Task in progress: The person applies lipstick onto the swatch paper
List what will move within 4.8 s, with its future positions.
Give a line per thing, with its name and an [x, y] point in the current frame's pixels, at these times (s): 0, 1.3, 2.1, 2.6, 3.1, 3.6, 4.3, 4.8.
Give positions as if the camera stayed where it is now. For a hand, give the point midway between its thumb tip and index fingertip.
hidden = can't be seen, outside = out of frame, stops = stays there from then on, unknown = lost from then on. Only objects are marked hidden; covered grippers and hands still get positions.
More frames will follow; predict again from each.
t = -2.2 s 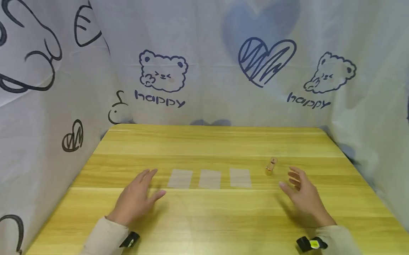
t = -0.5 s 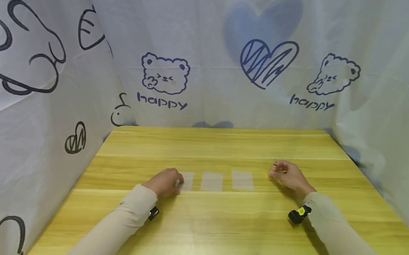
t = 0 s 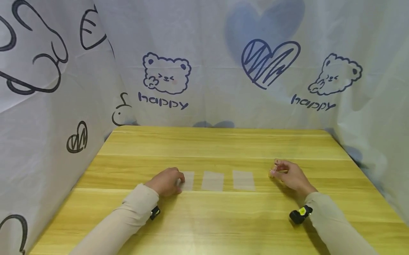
red lipstick in silver tube: [273, 171] [265, 164] [248, 172] [239, 179] [233, 181] [229, 182] stops
clear lipstick cap: [276, 164] [262, 156] [240, 170] [230, 177] [223, 180] [218, 182] stops
left hand: [182, 185] [191, 176] [209, 174] [217, 175] [219, 179] [220, 181] stops
right hand: [266, 167] [257, 161] [241, 173] [232, 178] [226, 181] stops

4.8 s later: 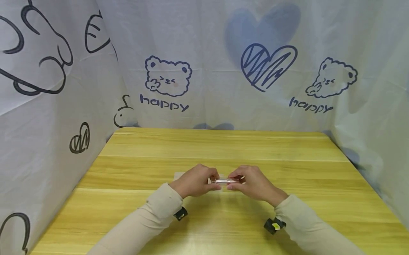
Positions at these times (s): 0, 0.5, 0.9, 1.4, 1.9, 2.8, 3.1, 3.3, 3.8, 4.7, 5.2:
red lipstick in silver tube: [228, 181] [228, 181] [228, 181] [230, 181] [235, 177] [242, 174] [243, 174] [242, 174] [241, 174] [234, 170] [232, 168]
clear lipstick cap: [217, 181] [217, 181] [216, 181] [214, 181] [211, 178] [210, 185] [211, 191] [210, 194] [209, 200] stops
left hand: [218, 182] [218, 183] [218, 183] [215, 181] [210, 179] [209, 187] [209, 193] [208, 195] [207, 197] [218, 171] [222, 165]
right hand: [224, 181] [224, 182] [224, 182] [227, 181] [232, 177] [236, 174] [236, 174] [236, 174] [235, 174] [230, 170] [227, 170]

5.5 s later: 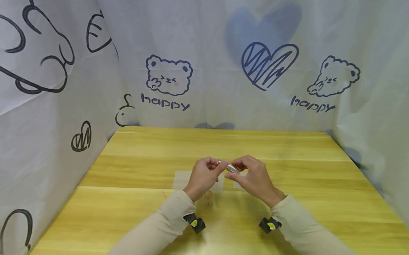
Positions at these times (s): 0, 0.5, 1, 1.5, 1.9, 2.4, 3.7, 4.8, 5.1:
red lipstick in silver tube: [231, 167] [229, 166] [228, 165] [228, 165] [227, 162] stops
left hand: [222, 163] [221, 160] [221, 160] [221, 160] [220, 158] [219, 158] [221, 157] [219, 155] [219, 155]
right hand: [226, 170] [224, 168] [224, 165] [223, 164] stops

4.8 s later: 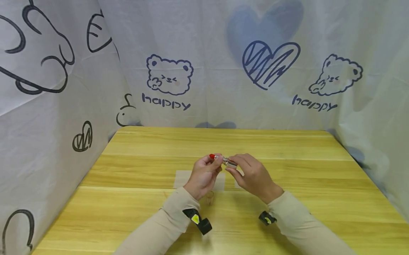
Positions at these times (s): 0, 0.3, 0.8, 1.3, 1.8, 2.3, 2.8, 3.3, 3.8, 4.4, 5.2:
red lipstick in silver tube: [225, 161] [225, 161] [224, 160] [223, 159] [224, 159] [224, 156] [218, 154] [218, 156] [216, 157] [210, 159] [203, 163]
left hand: [220, 155] [219, 154] [219, 154] [219, 154] [219, 155] [206, 154] [193, 163] [185, 176] [185, 179] [186, 173] [186, 171]
right hand: [225, 162] [225, 161] [224, 161] [224, 161] [226, 160] [225, 158] [219, 155] [217, 155] [216, 156] [210, 157] [202, 160]

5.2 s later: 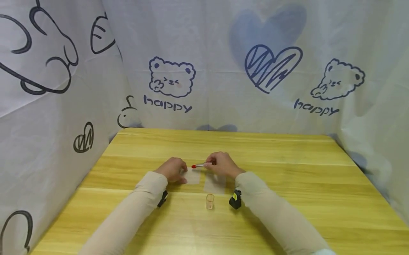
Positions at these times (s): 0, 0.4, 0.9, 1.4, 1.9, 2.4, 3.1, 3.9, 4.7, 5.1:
red lipstick in silver tube: [204, 165] [202, 166] [201, 167] [202, 167] [202, 167] [202, 167] [201, 169] [199, 174] [199, 177] [203, 173]
right hand: [203, 163] [202, 164] [200, 164] [201, 164] [201, 164] [200, 165] [200, 167] [199, 172] [199, 174] [203, 171]

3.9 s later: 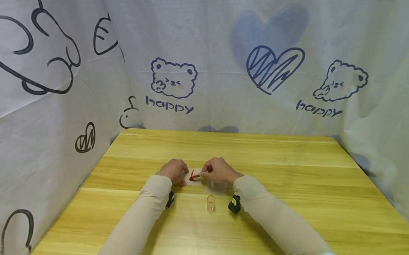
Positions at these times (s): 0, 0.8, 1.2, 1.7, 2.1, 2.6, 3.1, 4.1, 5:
red lipstick in silver tube: [201, 175] [200, 177] [204, 174] [211, 171] [218, 169] [226, 168] [230, 166] stops
white swatch paper: [216, 186] [216, 186] [216, 186] [216, 186] [216, 186] [217, 186] [220, 181] [221, 177] [221, 177]
left hand: [187, 175] [187, 175] [188, 175] [187, 175] [196, 174] [208, 179] [213, 178] stops
right hand: [200, 173] [200, 175] [204, 172] [210, 169] [216, 168] [224, 166] [228, 164] stops

